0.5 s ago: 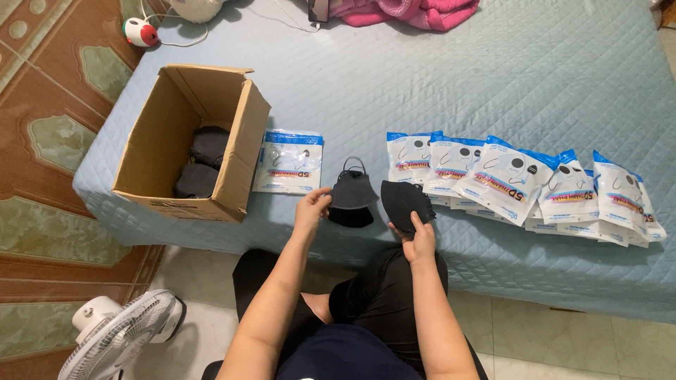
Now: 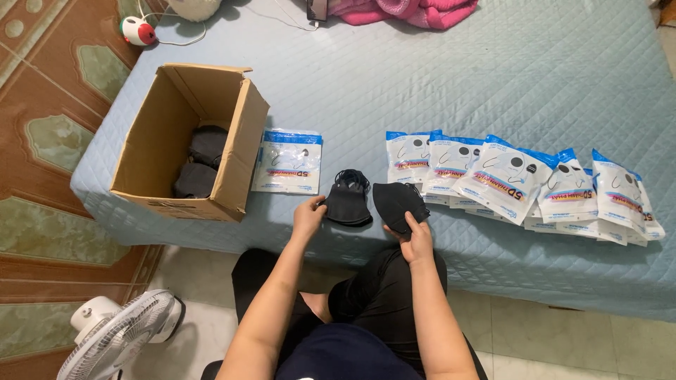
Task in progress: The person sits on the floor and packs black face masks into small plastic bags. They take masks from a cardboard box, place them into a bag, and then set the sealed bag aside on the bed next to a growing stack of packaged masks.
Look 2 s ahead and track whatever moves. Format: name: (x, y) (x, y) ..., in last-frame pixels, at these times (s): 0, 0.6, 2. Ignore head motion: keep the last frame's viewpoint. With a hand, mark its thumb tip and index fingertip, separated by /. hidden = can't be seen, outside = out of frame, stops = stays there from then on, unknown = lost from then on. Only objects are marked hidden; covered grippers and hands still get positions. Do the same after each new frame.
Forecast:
bunch of black face masks: (398, 206) (392, 207) (388, 220)
left hand: (324, 207)/(324, 197) (323, 207)/(322, 198) (343, 205)/(346, 201)
right hand: (406, 209)/(404, 214) (400, 212)/(397, 209) (389, 216)/(387, 214)

